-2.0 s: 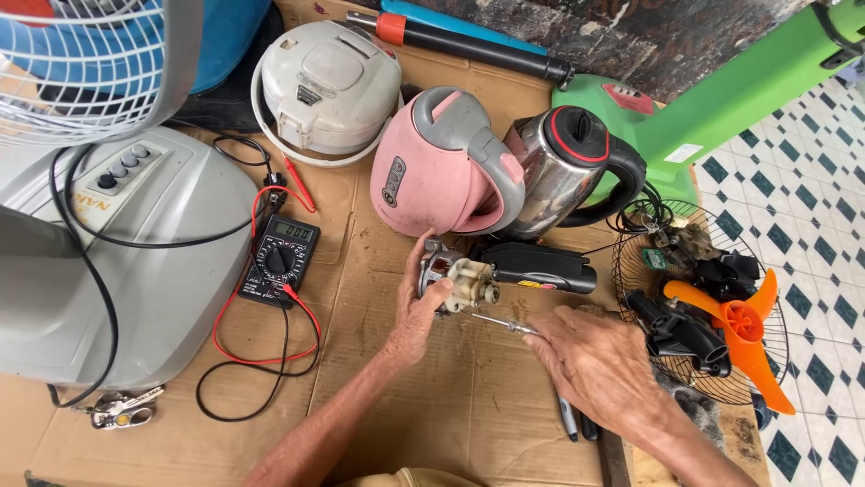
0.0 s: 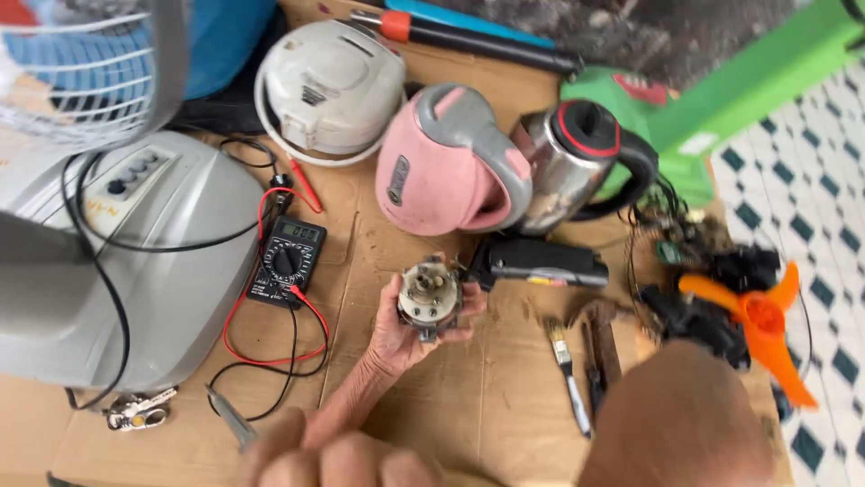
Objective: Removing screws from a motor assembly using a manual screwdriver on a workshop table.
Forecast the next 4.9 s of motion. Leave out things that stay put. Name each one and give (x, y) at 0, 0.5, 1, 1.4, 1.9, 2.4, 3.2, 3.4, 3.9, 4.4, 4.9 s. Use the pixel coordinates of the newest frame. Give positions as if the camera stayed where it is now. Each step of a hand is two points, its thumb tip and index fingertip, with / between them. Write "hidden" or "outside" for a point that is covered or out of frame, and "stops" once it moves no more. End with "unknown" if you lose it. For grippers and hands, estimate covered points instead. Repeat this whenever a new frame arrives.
clear-handled screwdriver: hidden (421, 308) (491, 315) (539, 334) (552, 345) (549, 328) (473, 342) (471, 336) (463, 329) (461, 341) (469, 326)
left hand: (395, 274)/(444, 256) (390, 275)/(435, 260) (391, 276)/(441, 260) (386, 285)/(440, 266) (387, 287)/(443, 268) (392, 285)/(444, 267) (397, 279)/(446, 270) (402, 279)/(434, 263) (404, 280)/(427, 265) stops

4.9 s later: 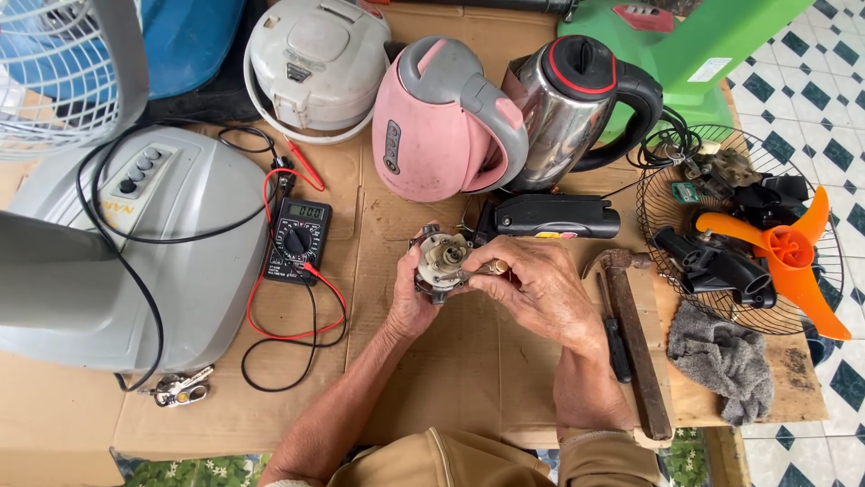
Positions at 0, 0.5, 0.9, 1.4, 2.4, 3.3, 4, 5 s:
clear-handled screwdriver: (478, 271) (475, 267) (471, 268) (465, 273) (473, 300) (482, 297) (482, 288) (472, 271)
left hand: (410, 242)/(438, 228) (405, 245)/(414, 221) (407, 239)/(420, 217) stops
right hand: (468, 274)/(464, 268) (462, 273)/(459, 265) (454, 275)/(450, 264) (451, 278)/(445, 268) (460, 305)/(461, 301) (467, 297)/(471, 297) (469, 293)/(469, 289) (471, 278)/(462, 274)

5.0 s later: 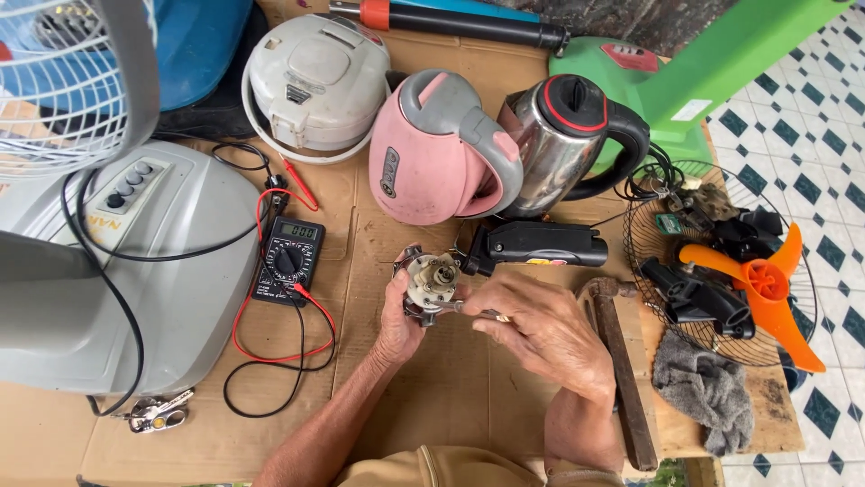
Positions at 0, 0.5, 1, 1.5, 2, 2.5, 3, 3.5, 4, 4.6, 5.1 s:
fan motor assembly with cream plastic gearbox: (431, 283) (443, 235) (445, 241) (441, 252) (426, 267) (441, 283) (438, 281) (438, 282) (436, 287) (424, 279) (430, 283)
clear-handled screwdriver: (470, 310) (523, 291) (547, 309) (521, 313) (506, 308) (488, 306) (482, 302) (468, 306) (468, 308) (470, 304) (486, 307)
left hand: (408, 271)/(418, 248) (412, 218)/(457, 206) (408, 227)/(466, 211) (411, 241)/(462, 229) (394, 254)/(419, 221) (411, 267)/(438, 247) (404, 261)/(452, 256) (402, 264)/(443, 253) (390, 263)/(453, 259) (371, 258)/(438, 250) (382, 261)/(434, 242)
right hand: (470, 316)/(461, 313) (532, 306)/(543, 293) (565, 333)/(579, 311) (540, 334)/(550, 313) (516, 322)/(522, 305) (503, 318)/(502, 304) (498, 313)/(494, 301) (486, 324)/(483, 311) (484, 312)/(479, 311) (492, 313)/(475, 305) (501, 315)/(496, 297)

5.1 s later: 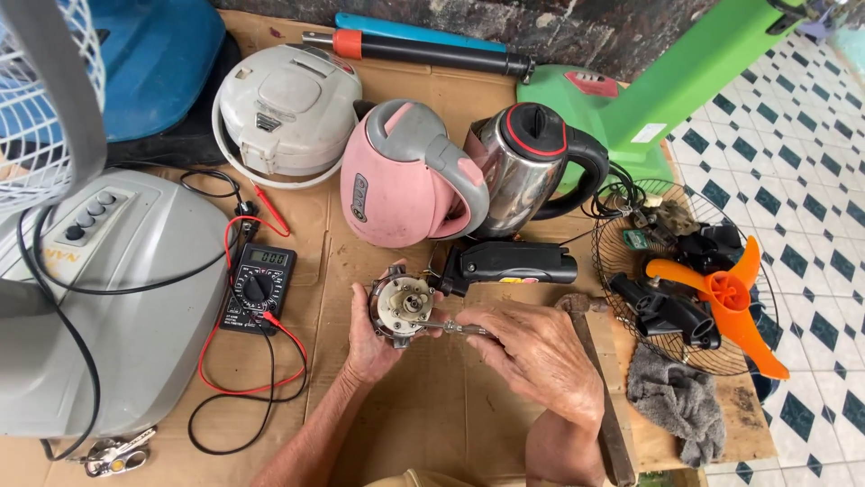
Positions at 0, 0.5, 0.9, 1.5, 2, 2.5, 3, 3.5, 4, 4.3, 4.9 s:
fan motor assembly with cream plastic gearbox: (403, 304) (405, 306) (409, 310) (411, 315) (409, 314) (412, 315) (414, 292) (441, 274) (445, 280) (445, 278) (451, 274)
clear-handled screwdriver: (454, 327) (452, 326) (455, 327) (451, 338) (456, 333) (457, 335) (491, 336) (538, 341) (528, 353) (529, 350) (523, 342)
left hand: (354, 284)/(406, 263) (359, 282)/(407, 262) (367, 284)/(419, 270) (368, 287)/(422, 272) (367, 286)/(420, 273) (368, 288)/(419, 275) (364, 270)/(439, 268) (376, 248)/(451, 231) (381, 253)/(448, 237) (381, 254)/(424, 216) (396, 252)/(430, 212)
right hand: (469, 335)/(463, 317) (468, 331)/(456, 315) (473, 330)/(462, 316) (454, 342)/(448, 331) (471, 340)/(462, 327) (475, 339)/(463, 328) (505, 352)/(500, 330) (558, 361)/(563, 340) (549, 375)/(551, 347) (552, 374)/(556, 346) (550, 360)/(548, 342)

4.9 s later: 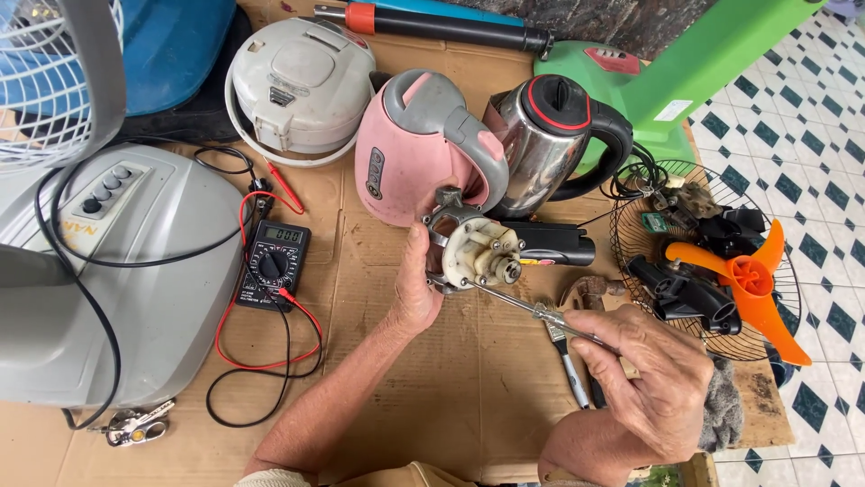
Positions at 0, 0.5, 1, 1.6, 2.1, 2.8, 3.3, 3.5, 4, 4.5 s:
fan motor assembly with cream plastic gearbox: (472, 250) (473, 251) (470, 247) (415, 282) (401, 272) (407, 274) (401, 272) (394, 267) (433, 239) (434, 241)
clear-handled screwdriver: (549, 318) (548, 314) (543, 302) (481, 326) (468, 305) (470, 309) (457, 307) (458, 307) (517, 298) (519, 294)
left hand: (417, 225)/(451, 187) (419, 225)/(450, 190) (418, 226)/(438, 185) (369, 270)/(382, 240) (352, 268)/(374, 235) (357, 258)/(421, 250) (352, 260)/(389, 231) (345, 257)/(383, 227) (387, 210)/(459, 215) (381, 217)/(432, 189)
right hand: (577, 336)/(575, 318) (579, 333)/(569, 316) (571, 324)/(569, 299) (502, 339)/(502, 317) (488, 318)/(489, 299) (488, 322)/(490, 301) (476, 321)/(475, 299) (472, 326)/(475, 297) (540, 318)/(545, 293) (537, 313)/(544, 288)

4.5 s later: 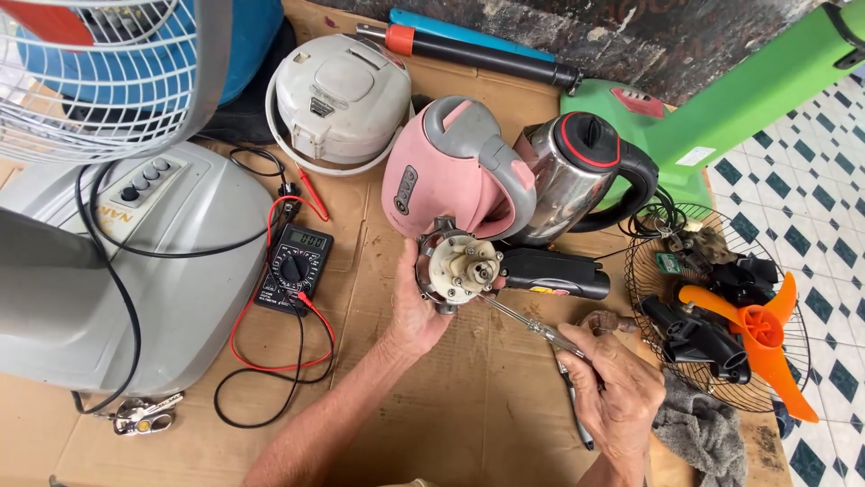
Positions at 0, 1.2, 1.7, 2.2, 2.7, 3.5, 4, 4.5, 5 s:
fan motor assembly with cream plastic gearbox: (458, 266) (429, 297) (430, 290) (428, 288) (426, 287) (414, 281) (408, 281) (427, 291) (421, 287)
clear-handled screwdriver: (541, 329) (526, 325) (506, 319) (509, 318) (511, 315) (509, 310) (507, 308) (528, 331) (515, 335)
left hand: (410, 238)/(460, 215) (385, 276)/(432, 252) (409, 298)/(435, 267) (425, 303)/(432, 266) (427, 302)/(413, 255) (429, 299)/(386, 240) (426, 300)/(373, 240) (454, 321)/(392, 243) (434, 306)/(388, 242)
right hand: (557, 350)/(566, 325) (541, 339)/(550, 319) (524, 336)/(526, 310) (534, 332)/(536, 312) (540, 328)/(529, 308) (537, 322)/(528, 302) (537, 321)/(526, 300) (540, 335)/(529, 325) (517, 343)/(514, 338)

